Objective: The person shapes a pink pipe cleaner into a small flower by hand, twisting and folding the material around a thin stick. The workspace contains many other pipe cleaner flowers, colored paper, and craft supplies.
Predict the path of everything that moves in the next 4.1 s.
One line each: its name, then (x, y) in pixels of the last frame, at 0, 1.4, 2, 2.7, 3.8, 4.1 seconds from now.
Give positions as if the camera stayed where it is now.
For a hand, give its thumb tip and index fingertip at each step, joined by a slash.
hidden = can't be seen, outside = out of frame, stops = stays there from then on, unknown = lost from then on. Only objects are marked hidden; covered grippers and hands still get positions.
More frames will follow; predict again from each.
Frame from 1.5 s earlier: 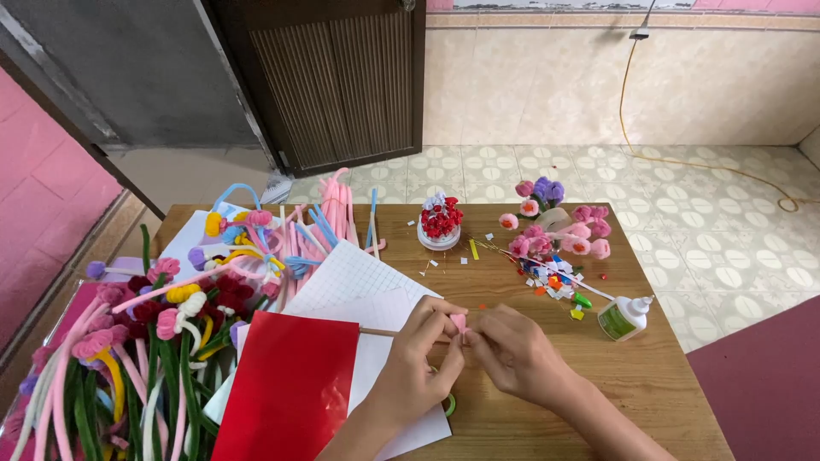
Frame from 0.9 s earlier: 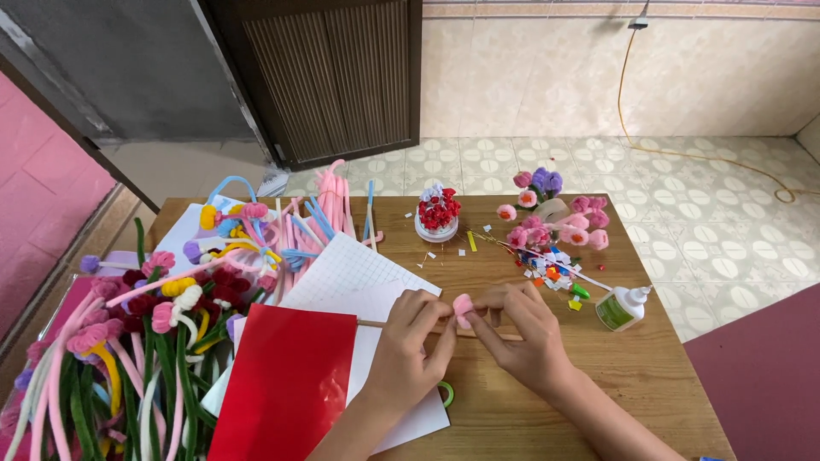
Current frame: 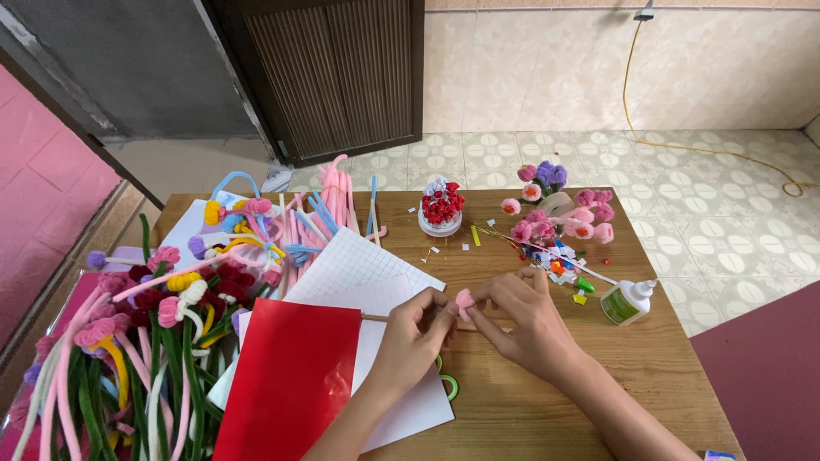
small pink pipe cleaner flower: (464, 302) (463, 306) (462, 306) (455, 301) (481, 311) (460, 295)
left hand: (459, 304)/(455, 322) (456, 313)/(455, 330) (465, 316)/(470, 310) (457, 307)/(462, 296) (468, 324)/(483, 300) (461, 299)/(466, 284)
right hand: (466, 310)/(474, 305) (466, 313)/(467, 316) (471, 314)/(469, 317) (475, 308)/(474, 301) (483, 314)/(487, 323) (464, 308)/(466, 298)

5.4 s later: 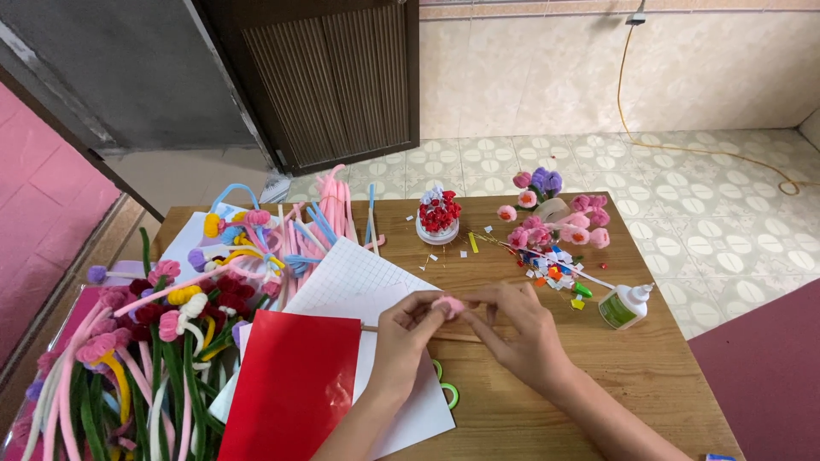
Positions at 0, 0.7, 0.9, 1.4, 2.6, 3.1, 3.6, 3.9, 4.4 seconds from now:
left hand: (449, 307)/(451, 301) (461, 324)/(467, 310) (461, 328)/(471, 308) (460, 319)/(464, 307) (457, 315)/(459, 322) (459, 317)/(462, 311) (461, 318)/(469, 308) (463, 329)/(466, 324) (450, 306)/(457, 320)
right hand: (461, 317)/(466, 300) (466, 316)/(468, 320) (468, 317)/(469, 320) (470, 314)/(467, 319) (461, 327)/(465, 321) (462, 327)/(464, 320) (462, 324)/(468, 321) (467, 323)/(475, 320) (470, 315)/(463, 312)

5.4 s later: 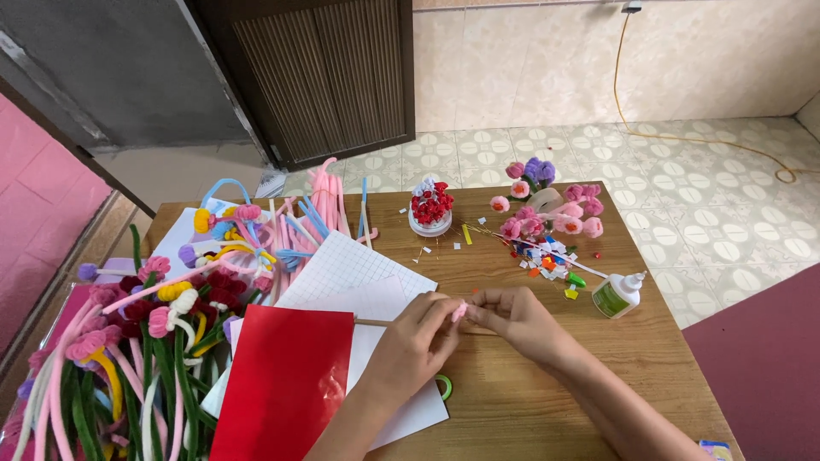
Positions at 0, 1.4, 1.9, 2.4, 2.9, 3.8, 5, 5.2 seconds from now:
left hand: (454, 324)/(462, 307) (448, 307)/(453, 307) (455, 309)/(456, 308) (445, 302)/(445, 309) (446, 305)/(450, 314) (449, 304)/(449, 312) (451, 304)/(456, 305) (464, 318)/(455, 308)
right hand: (465, 310)/(459, 319) (456, 314)/(461, 305) (464, 301)/(471, 303) (456, 322)/(456, 314) (452, 318)/(451, 329) (452, 316)/(450, 316) (459, 312)/(459, 306) (461, 314)/(461, 308)

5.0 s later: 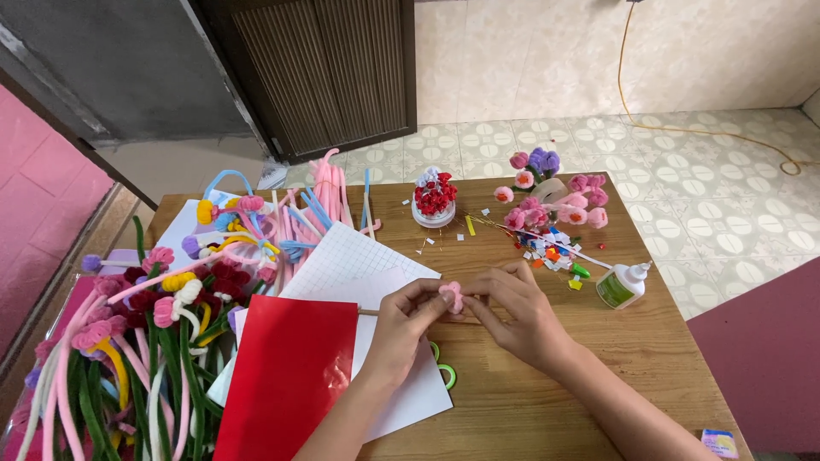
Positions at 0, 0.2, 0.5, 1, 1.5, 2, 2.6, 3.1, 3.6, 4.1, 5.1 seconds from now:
left hand: (454, 293)/(459, 295) (466, 307)/(457, 297) (467, 309)/(462, 296) (458, 299)/(458, 287) (453, 295)/(454, 284) (457, 300)/(466, 273) (458, 306)/(467, 272) (461, 312)/(464, 270) (459, 314)/(459, 268) (452, 308)/(464, 280) (451, 299)/(460, 278)
right hand: (461, 300)/(462, 295) (463, 303)/(464, 297) (475, 291)/(473, 293) (465, 294)/(470, 292) (463, 300)/(457, 297) (463, 300)/(464, 301) (458, 301)/(464, 296) (458, 304)/(461, 296) (457, 306)/(460, 296) (460, 302)/(460, 298) (462, 301)/(462, 291)

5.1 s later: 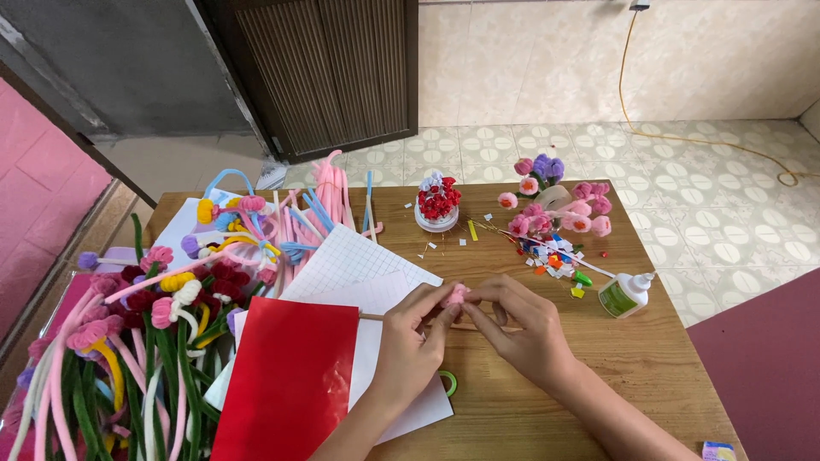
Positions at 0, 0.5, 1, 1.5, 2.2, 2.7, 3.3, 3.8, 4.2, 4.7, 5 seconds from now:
left hand: (456, 305)/(464, 285) (463, 311)/(466, 297) (462, 316)/(472, 297) (460, 310)/(461, 308) (461, 298)/(458, 319) (457, 299)/(461, 322) (463, 301)/(470, 313) (462, 299)/(468, 315) (469, 306)/(471, 296) (459, 300)/(471, 302) (454, 295)/(461, 291)
right hand: (467, 308)/(467, 298) (465, 314)/(470, 309) (471, 302)/(472, 314) (461, 313)/(461, 301) (465, 312)/(460, 308) (462, 309)/(464, 301) (471, 300)/(464, 296) (463, 306)/(467, 309) (471, 301)/(467, 307) (475, 301)/(461, 296) (472, 302)/(461, 294)

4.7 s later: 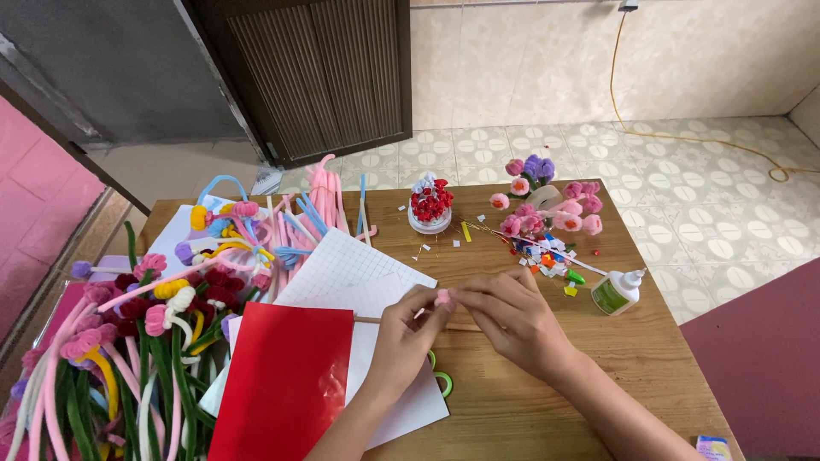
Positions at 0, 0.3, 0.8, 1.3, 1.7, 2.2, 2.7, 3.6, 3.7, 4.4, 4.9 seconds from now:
small pink pipe cleaner flower: (443, 297) (446, 300) (446, 299) (454, 301) (448, 299) (459, 308) (447, 298) (437, 300) (440, 300) (446, 306) (452, 301)
left hand: (451, 301)/(463, 303) (446, 296)/(453, 293) (452, 303)/(460, 295) (452, 312)/(460, 291) (448, 300)/(452, 292) (461, 313)/(460, 311) (449, 306)/(449, 295) (440, 304)/(442, 300) (442, 306)/(440, 303) (447, 314)/(454, 314) (453, 305)/(453, 311)
right hand: (467, 302)/(452, 297) (463, 303)/(452, 296) (467, 303)/(458, 306) (463, 305)/(455, 305) (457, 309)/(462, 303) (462, 310)/(455, 319) (464, 306)/(462, 304) (464, 307)/(449, 306) (466, 307)/(452, 306) (461, 323)/(463, 311) (463, 304)/(454, 310)

